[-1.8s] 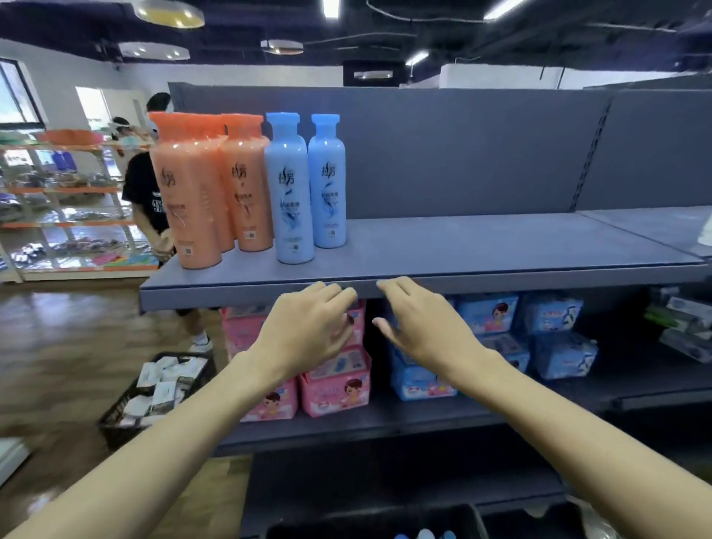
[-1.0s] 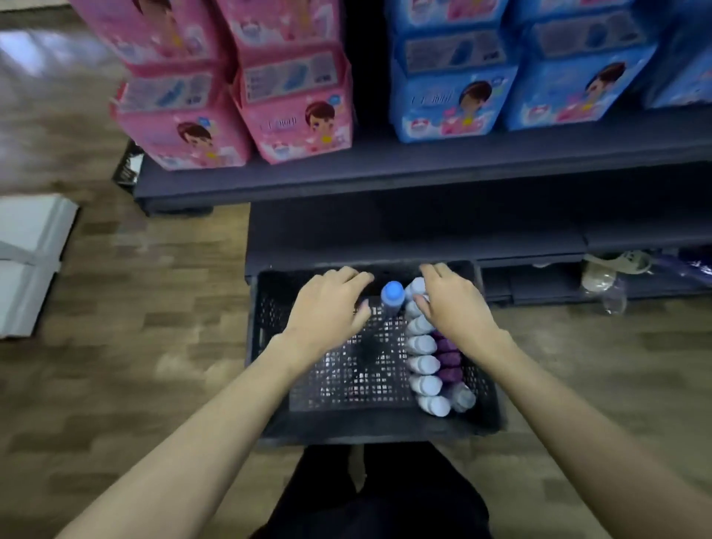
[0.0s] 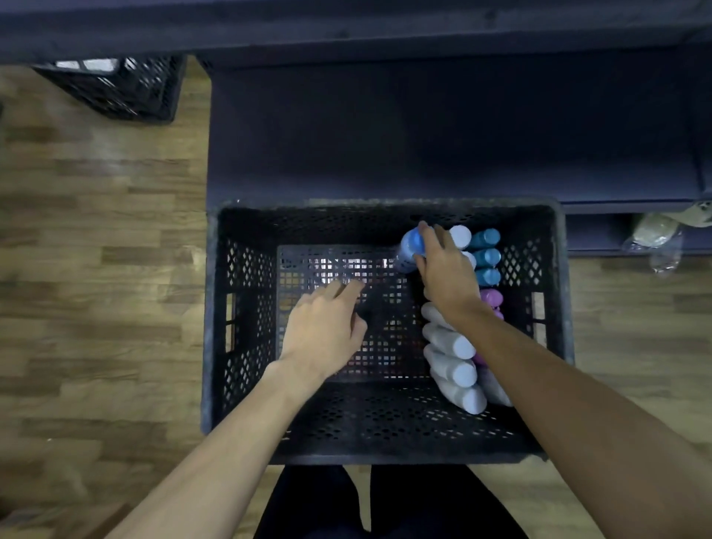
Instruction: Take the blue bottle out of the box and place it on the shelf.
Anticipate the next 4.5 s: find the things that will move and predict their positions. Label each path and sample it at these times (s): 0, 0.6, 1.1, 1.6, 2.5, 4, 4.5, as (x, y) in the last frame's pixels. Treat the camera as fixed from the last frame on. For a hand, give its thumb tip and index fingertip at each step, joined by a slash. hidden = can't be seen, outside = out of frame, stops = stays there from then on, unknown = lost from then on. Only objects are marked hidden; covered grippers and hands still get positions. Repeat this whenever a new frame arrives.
blue shampoo bottle: (409, 250) (400, 253) (396, 257) (459, 266) hidden hidden hidden
left hand: (359, 309)/(361, 273) (352, 332)/(354, 296) (346, 337)/(349, 304) (371, 290)/(379, 239) unknown
right hand: (420, 256)/(425, 224) (400, 266)/(420, 224) (403, 262)/(413, 220) (427, 260)/(453, 203) unknown

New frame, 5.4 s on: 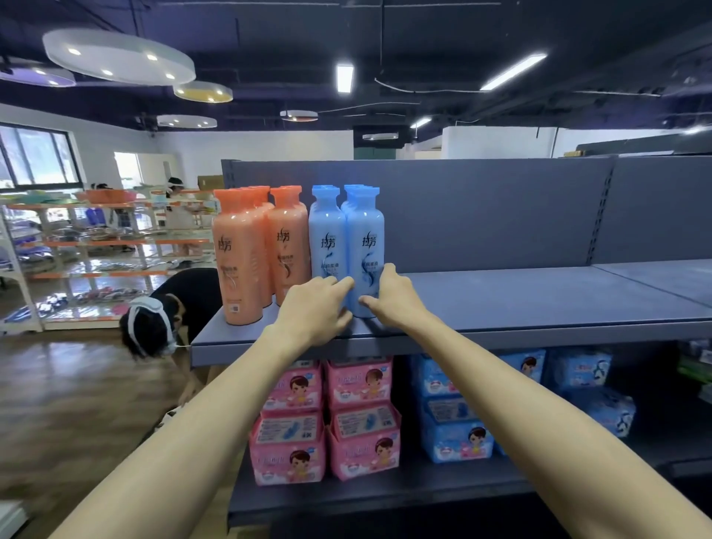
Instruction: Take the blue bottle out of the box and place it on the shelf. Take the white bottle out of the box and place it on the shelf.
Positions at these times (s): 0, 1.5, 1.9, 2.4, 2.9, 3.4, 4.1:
left hand: (350, 304)/(348, 285) outside outside outside outside outside outside
right hand: (361, 298)/(380, 283) outside outside outside outside outside outside

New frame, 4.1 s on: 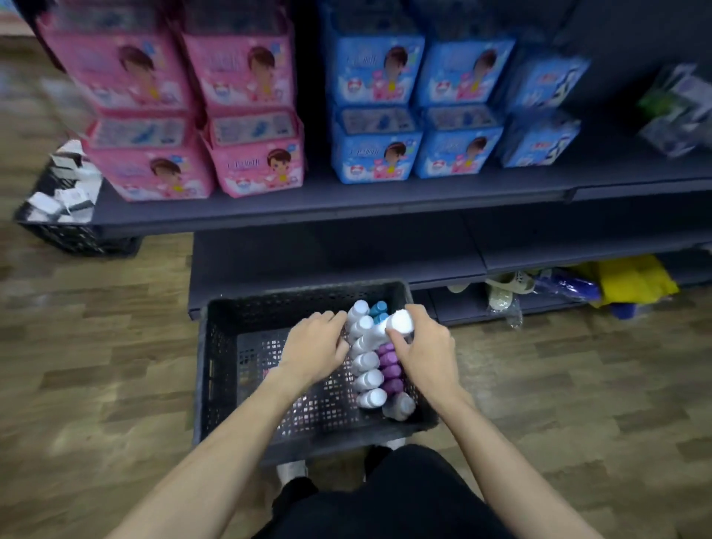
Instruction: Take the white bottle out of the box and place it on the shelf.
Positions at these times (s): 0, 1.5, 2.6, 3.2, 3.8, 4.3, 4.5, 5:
white bottle with blue flower label: (386, 330) outside outside outside outside outside stops
left hand: (342, 338)/(340, 325) outside outside outside outside outside outside outside

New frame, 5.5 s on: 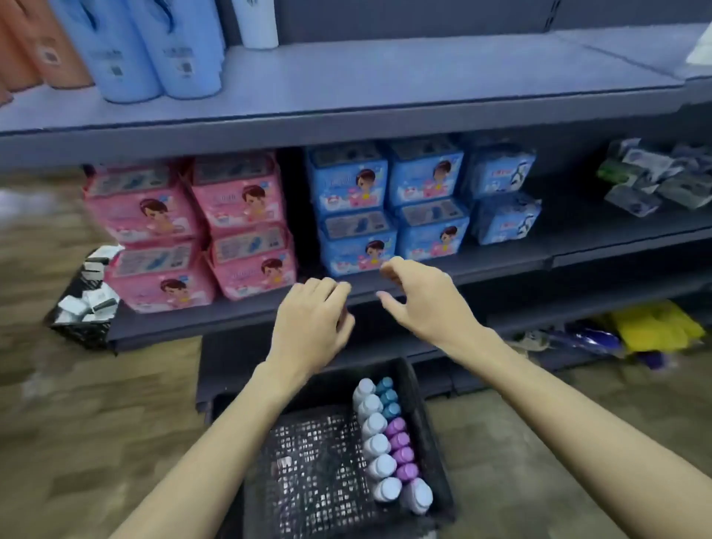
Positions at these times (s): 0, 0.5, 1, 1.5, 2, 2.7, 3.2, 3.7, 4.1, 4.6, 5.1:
white bottle with blue flower label: (386, 489) (386, 489) (386, 489) (380, 492) (378, 444) (374, 155) outside outside outside outside outside
left hand: (343, 314)/(342, 296) (345, 440)/(341, 426) (350, 487)/(346, 473) (351, 500)/(350, 488) (349, 437)/(345, 433) (342, 161)/(329, 153) outside (291, 5)/(282, 19) (287, 33)/(289, 22) (263, 40)/(253, 39) (254, 32)/(264, 30)
right hand: (378, 293)/(385, 273) (400, 417)/(404, 403) (407, 528)/(404, 501) (405, 507)/(397, 491) (380, 458)/(388, 436) (373, 138)/(384, 108) outside (326, 32)/outside (327, 66)/(344, 13) (300, 61)/(321, 20) (268, 40)/(287, 20)

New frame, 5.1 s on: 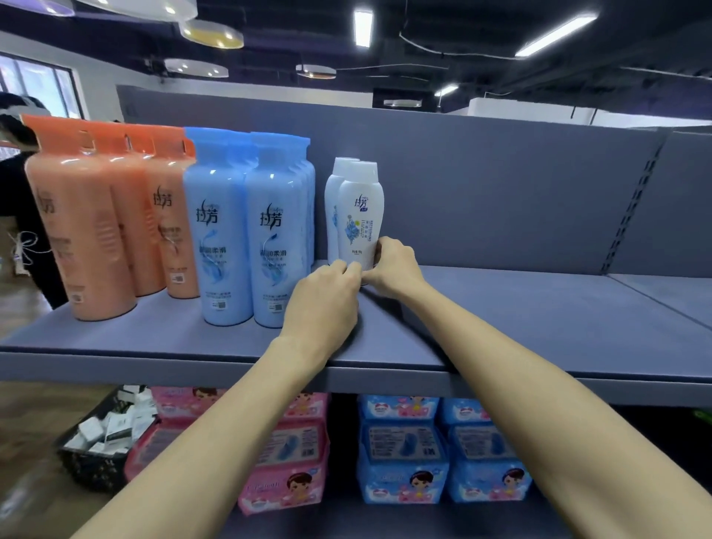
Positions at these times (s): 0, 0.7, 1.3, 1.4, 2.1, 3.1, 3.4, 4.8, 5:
white bottle with blue flower label: (359, 220) (344, 214) stops
left hand: (341, 283)/(350, 285) (340, 293)/(348, 287) (340, 297)/(348, 292) (343, 290)/(350, 288) (382, 441)/(391, 425) outside outside outside outside
right hand: (350, 276)/(368, 261) (347, 265)/(355, 256) (356, 270)/(372, 258) (370, 275)/(385, 258) (437, 421)/(444, 374) outside outside outside outside

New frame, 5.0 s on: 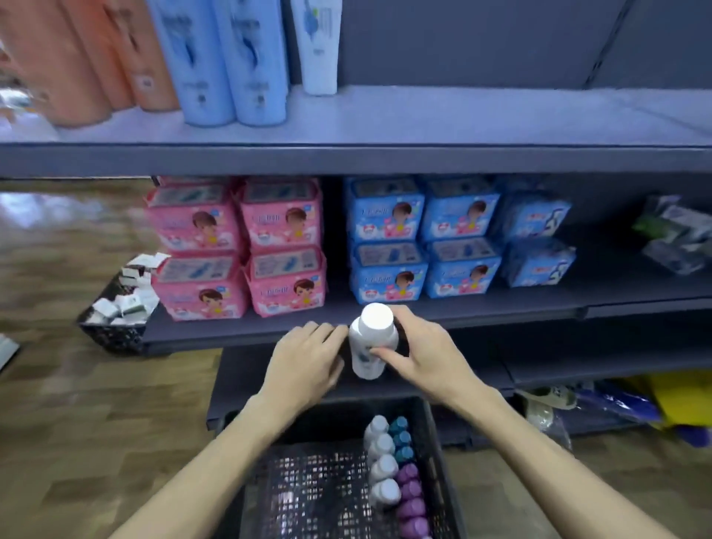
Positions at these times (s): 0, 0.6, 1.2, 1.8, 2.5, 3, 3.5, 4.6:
white bottle with blue flower label: (373, 341) (392, 73) (376, 34) (361, 36) (329, 17) (316, 11) stops
left hand: (333, 361)/(336, 340) (323, 70)/(321, 62) (313, 66)/(319, 46) (301, 117)/(306, 97) (308, 90)/(308, 94) (307, 85)/(308, 90) (307, 87)/(309, 93) (350, 274)/(350, 255)
right hand: (372, 351)/(376, 312) (396, 18)/outside (376, 17)/outside (356, 117)/(379, 81) (317, 96)/(348, 75) (322, 82)/(339, 74) (322, 89)/(345, 77) (399, 261)/(407, 222)

